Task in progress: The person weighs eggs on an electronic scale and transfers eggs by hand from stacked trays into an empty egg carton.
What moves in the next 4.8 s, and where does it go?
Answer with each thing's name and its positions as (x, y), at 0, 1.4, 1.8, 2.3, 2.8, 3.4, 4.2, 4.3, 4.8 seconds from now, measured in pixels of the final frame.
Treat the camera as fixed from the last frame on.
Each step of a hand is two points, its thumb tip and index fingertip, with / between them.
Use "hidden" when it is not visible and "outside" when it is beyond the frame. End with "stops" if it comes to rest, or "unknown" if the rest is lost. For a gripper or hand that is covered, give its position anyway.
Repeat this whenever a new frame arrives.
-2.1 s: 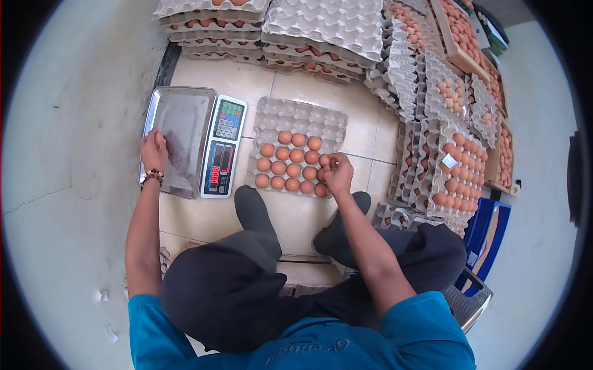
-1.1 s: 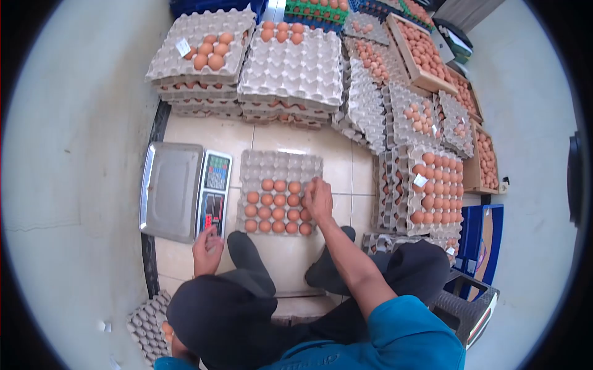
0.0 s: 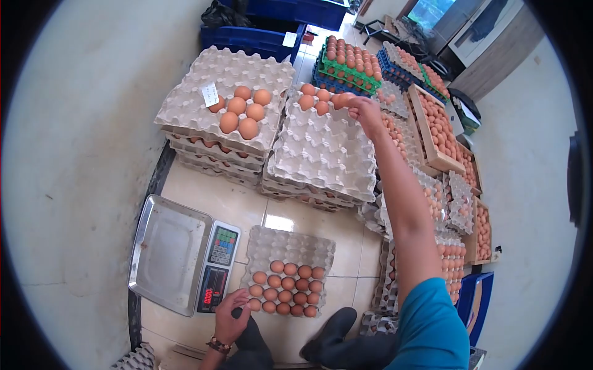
brown egg: (322, 107) (220, 282) (167, 285) stops
brown egg: (345, 100) hidden hidden hidden (315, 176) (330, 165) (349, 151) (314, 213) hidden
brown egg: (306, 102) (306, 102) (306, 102) (306, 102) (284, 182) (250, 278) (259, 265) stops
brown egg: (336, 99) (336, 99) (336, 99) (336, 99) (336, 99) (338, 100) (326, 134) (293, 203) (279, 252)
left hand: (249, 305)/(244, 290) (221, 277)/(225, 262) (175, 281)/(164, 273) (178, 285)/(167, 276) (204, 288)/(180, 266) (261, 286)/(256, 264) (261, 272)/(261, 258) (263, 274)/(263, 260) (254, 276)/(251, 261)
right hand: (350, 100)/(347, 100) (246, 243)/(242, 250) (296, 148)/(291, 155) (306, 103)/(316, 101) (294, 186)/(290, 169) (335, 100)/(338, 95) (321, 151)/(330, 134) (288, 217)/(296, 195) (283, 240)/(286, 236)

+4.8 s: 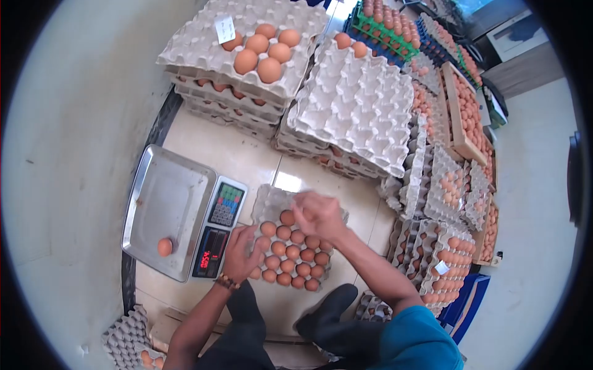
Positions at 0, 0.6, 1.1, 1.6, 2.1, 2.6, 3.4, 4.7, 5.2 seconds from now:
brown egg: hidden hidden (297, 217) hidden hidden hidden outside outside hidden
brown egg: (343, 41) (345, 35) (269, 230) (249, 212) (273, 207) (275, 215) hidden hidden hidden
brown egg: (359, 49) (359, 49) (359, 49) (356, 87) (346, 155) (305, 223) hidden hidden hidden
left hand: (258, 244)/(256, 227) (253, 244)/(253, 228) (276, 221)/(282, 195) (244, 206)/(254, 198) (275, 212)/(276, 197) (274, 227)/(276, 209) outside outside (154, 334)/(144, 324)
right hand: (297, 207)/(300, 203) (343, 40)/(348, 32) (283, 238)/(280, 218) (355, 59)/(362, 54) (351, 163)/(349, 150) (308, 232)/(313, 222) outside (382, 340)/(372, 329) (375, 331)/(370, 321)

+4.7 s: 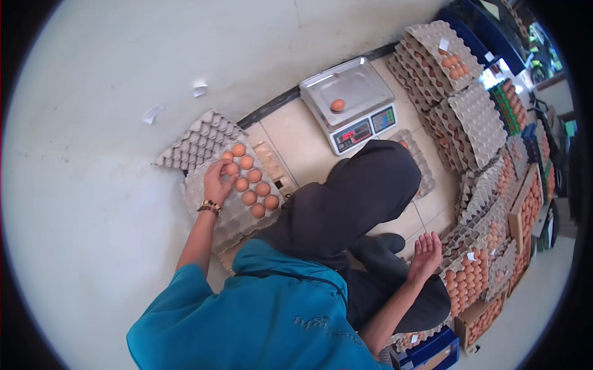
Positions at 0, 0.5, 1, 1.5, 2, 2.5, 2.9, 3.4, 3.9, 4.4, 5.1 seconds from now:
brown egg: (337, 105) (337, 105) (338, 106) (384, 142) (421, 177) stops
grey cardboard egg tray: (478, 122) (478, 122) (478, 122) (478, 122) (478, 122) (478, 122) (483, 119) (505, 139) (503, 190) (494, 187) (493, 192)
left hand: (236, 176)/(231, 162) (318, 117)/(322, 106) (341, 108)/(344, 99) (405, 158)/(412, 150) (358, 149)/(360, 139) (344, 151)/(347, 141) (345, 151)/(349, 143) (342, 150)/(345, 143) (395, 110)/(398, 104) (476, 170)/(459, 168) (478, 180)/(473, 179)
right hand: (438, 240)/(434, 232) (434, 236)/(431, 231) (430, 235)/(429, 231) (410, 148)/(412, 142) (424, 176)/(430, 174) (469, 149)/(485, 140) (475, 149)/(487, 139) (492, 174)/(504, 168) (480, 215)/(490, 214) (472, 216)/(485, 213) (471, 220)/(483, 216)

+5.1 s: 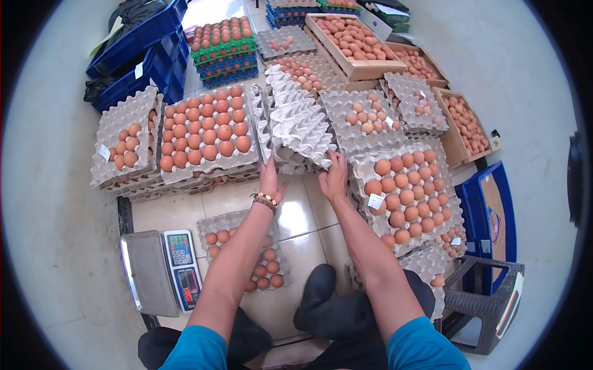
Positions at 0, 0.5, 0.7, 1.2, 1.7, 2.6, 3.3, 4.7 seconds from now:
grey cardboard egg tray: (301, 118) (314, 108) (317, 96) (277, 3) (504, 205) (437, 295) (409, 280) (445, 280)
bunch of empty cardboard egg trays: (278, 134) (296, 112) (303, 97) (291, 333) outside (430, 343) (410, 317) hidden
left hand: (271, 154)/(272, 154) (281, 133)/(269, 133) (276, 123)/(270, 118) (57, 241)/(135, 121) unknown
right hand: (326, 173)/(328, 151) (325, 170)/(332, 149) (322, 168)/(335, 145) (409, 336)/(497, 237) unknown

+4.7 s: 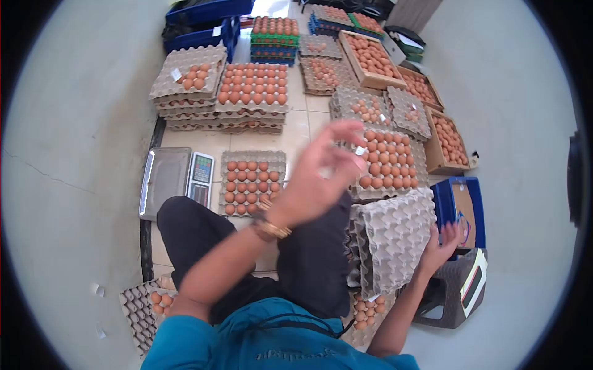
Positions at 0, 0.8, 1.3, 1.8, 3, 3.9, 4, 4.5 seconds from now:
brown egg: (282, 99) (269, 90) (274, 86) hidden (267, 152) stops
brown egg: (258, 98) (258, 98) (258, 98) (257, 97) (272, 164) stops
left hand: (359, 164)/(358, 128) (261, 167)/(257, 158) (279, 177)/(274, 166) (276, 170)/(274, 163) (287, 181)/(288, 181) (284, 176)/(286, 173) stops
right hand: (433, 227)/(455, 222) (280, 101)/(280, 94) (288, 87)/(284, 88) (255, 98)/(256, 94) (272, 150)/(279, 155) (272, 152)/(274, 147) (273, 154)/(274, 150) (268, 152)/(276, 153)

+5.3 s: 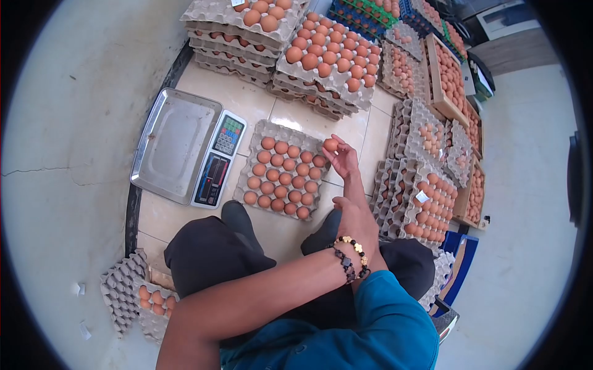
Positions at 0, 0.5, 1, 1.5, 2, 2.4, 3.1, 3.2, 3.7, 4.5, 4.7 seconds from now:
brown egg: (309, 61) (309, 61) (309, 61) (309, 61) (316, 53) hidden hidden hidden hidden (298, 139) (298, 139)
brown egg: (294, 55) (294, 55) (294, 55) (294, 55) (294, 55) (294, 55) (310, 127) (313, 144) stops
left hand: (357, 227)/(352, 219) (356, 228)/(352, 221) (357, 229)/(353, 219) (399, 205)/(399, 200) (409, 185)/(407, 174) (411, 187)/(411, 175) (416, 195)/(415, 184) (414, 196)/(413, 185) (413, 195)/(412, 184) (406, 197)/(405, 187) (406, 213)/(407, 203)
right hand: (340, 143)/(332, 134) (327, 145)/(330, 141) (318, 161)/(321, 163) (315, 95)/(320, 85) (310, 60)/(318, 54) (298, 58)/(300, 50) (310, 128)/(313, 125) (312, 145)/(319, 138) (319, 138)/(320, 136) (325, 125)/(325, 120) (338, 144)/(342, 146)

